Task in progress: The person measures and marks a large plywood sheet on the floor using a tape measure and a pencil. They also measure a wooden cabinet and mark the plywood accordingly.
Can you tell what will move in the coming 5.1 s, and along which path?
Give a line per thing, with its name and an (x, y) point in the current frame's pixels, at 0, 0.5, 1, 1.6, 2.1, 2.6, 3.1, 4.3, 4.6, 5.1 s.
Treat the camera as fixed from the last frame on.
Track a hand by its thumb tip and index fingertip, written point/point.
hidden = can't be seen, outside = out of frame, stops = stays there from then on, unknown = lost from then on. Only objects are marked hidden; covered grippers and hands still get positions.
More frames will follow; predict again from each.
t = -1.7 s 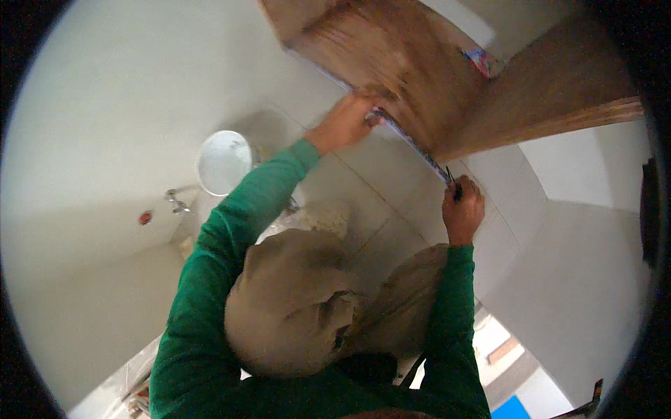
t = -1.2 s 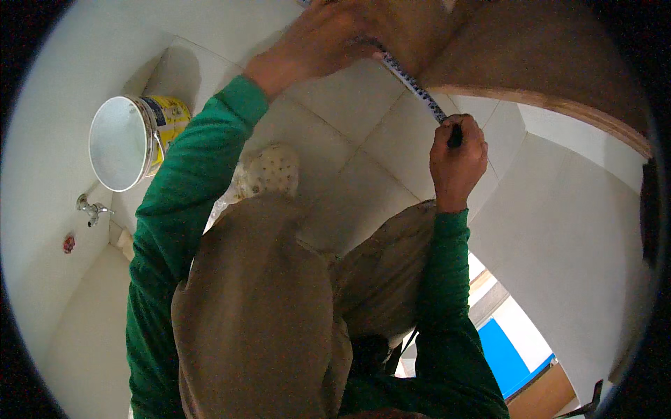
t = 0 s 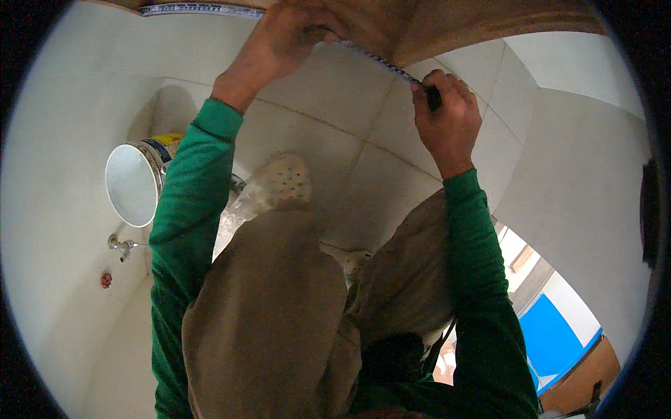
black tape measure: (432, 96) (430, 97) (427, 97) (484, 129) hidden hidden hidden hidden hidden hidden
left hand: (334, 33)/(344, 22) (330, 33)/(339, 19) (312, 36)/(320, 28) (279, 3)/outside unknown
right hand: (416, 86)/(427, 89) (415, 86)/(425, 90) (414, 85)/(422, 87) (464, 110)/(474, 116) unknown

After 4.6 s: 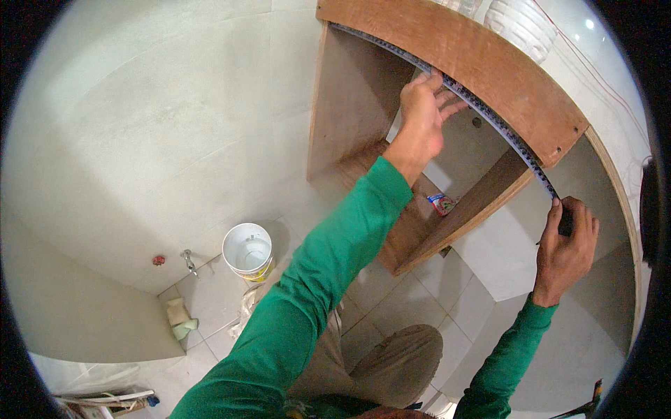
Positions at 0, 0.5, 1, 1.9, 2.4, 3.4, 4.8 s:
black tape measure: (565, 220) (558, 219) (559, 221) (418, 296) (407, 293) stops
left hand: (440, 74)/(447, 67) (428, 76)/(433, 67) (418, 73)/(427, 65) (355, 225)/(357, 224) (345, 225)/(345, 225) stops
right hand: (560, 203)/(565, 205) (551, 197)/(557, 204) (549, 196)/(556, 205) (413, 290)/(417, 291) (401, 287)/(405, 288) stops

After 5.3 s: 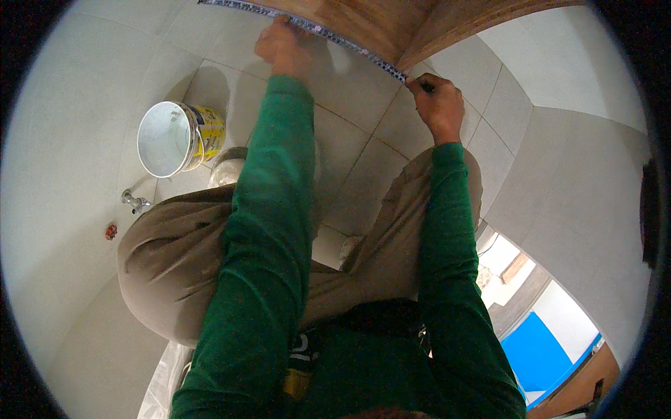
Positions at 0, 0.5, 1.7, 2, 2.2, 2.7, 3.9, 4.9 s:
black tape measure: (427, 87) (430, 93) hidden hidden hidden hidden (617, 172) (413, 167)

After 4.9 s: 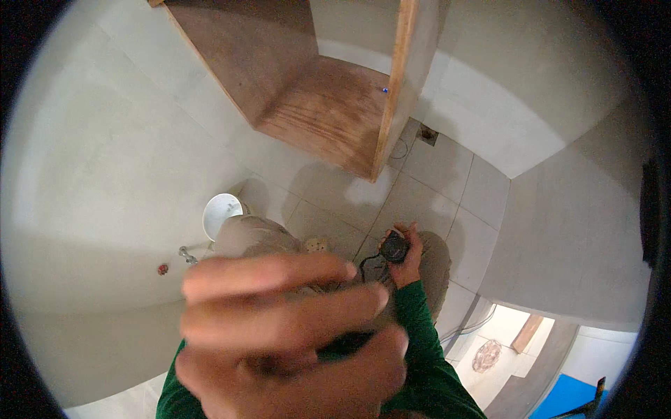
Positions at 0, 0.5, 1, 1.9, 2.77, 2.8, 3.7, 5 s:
black tape measure: (394, 247) (388, 246) (382, 244) (374, 239) (368, 244) (369, 244) (373, 241) hidden
left hand: (387, 345)/(394, 335) (436, 281)/(453, 270) (373, 194)/(396, 176) outside outside outside outside outside
right hand: (413, 224)/(395, 224) (398, 225)/(384, 227) (389, 227)/(380, 229) (379, 220)/(375, 222) (371, 226)/(369, 224) (371, 226)/(369, 225) (376, 221)/(374, 222) (408, 256)/(403, 250)

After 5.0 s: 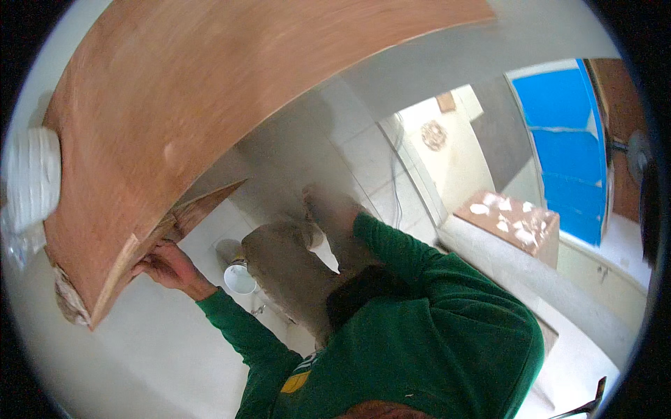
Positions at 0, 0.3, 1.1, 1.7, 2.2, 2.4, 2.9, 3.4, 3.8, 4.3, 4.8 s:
black tape measure: hidden (419, 220) (486, 223) (525, 182) (514, 66) (505, 22) (489, 7) outside hidden hidden hidden
left hand: (134, 272)/(128, 256) (144, 258)/(142, 242) (344, 101)/(328, 104) (399, 87)/(381, 91) (444, 113)/(431, 122) (453, 98)/(441, 107) (458, 8)/(449, 16) outside unknown
right hand: (307, 198)/(303, 195) (424, 203)/(414, 199) (488, 205)/(483, 207) (524, 164)/(521, 170) (506, 50)/(506, 57) (495, 9)/(495, 15) outside/(479, 4) outside unknown

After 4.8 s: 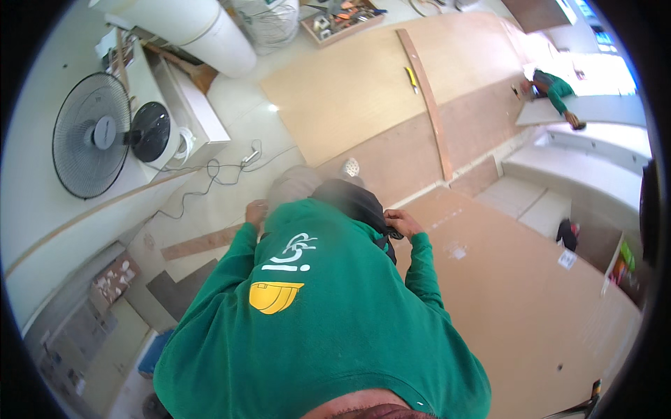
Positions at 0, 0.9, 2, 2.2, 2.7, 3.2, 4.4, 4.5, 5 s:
black tape measure: (391, 226) hidden (191, 218) (173, 255) (141, 266) (114, 261) (168, 347) stops
thin tan plywood sheet: (230, 393) (230, 393) (230, 393) (230, 393) (230, 393) (230, 393) (209, 377) stops
left hand: (264, 203)/(268, 201) (292, 220)/(290, 219) (201, 250)/(201, 246) (187, 263)/(188, 258) (156, 287)/(158, 286) (187, 368)/(188, 366) (209, 379)/(213, 376) (209, 378)/(212, 376) (207, 374)/(205, 368)
right hand: (385, 223)/(382, 224) (398, 165)/(394, 166) (189, 224)/(182, 225) (176, 257)/(170, 261) (145, 266)/(146, 271) (129, 227)/(130, 227) (171, 350)/(171, 347) stops

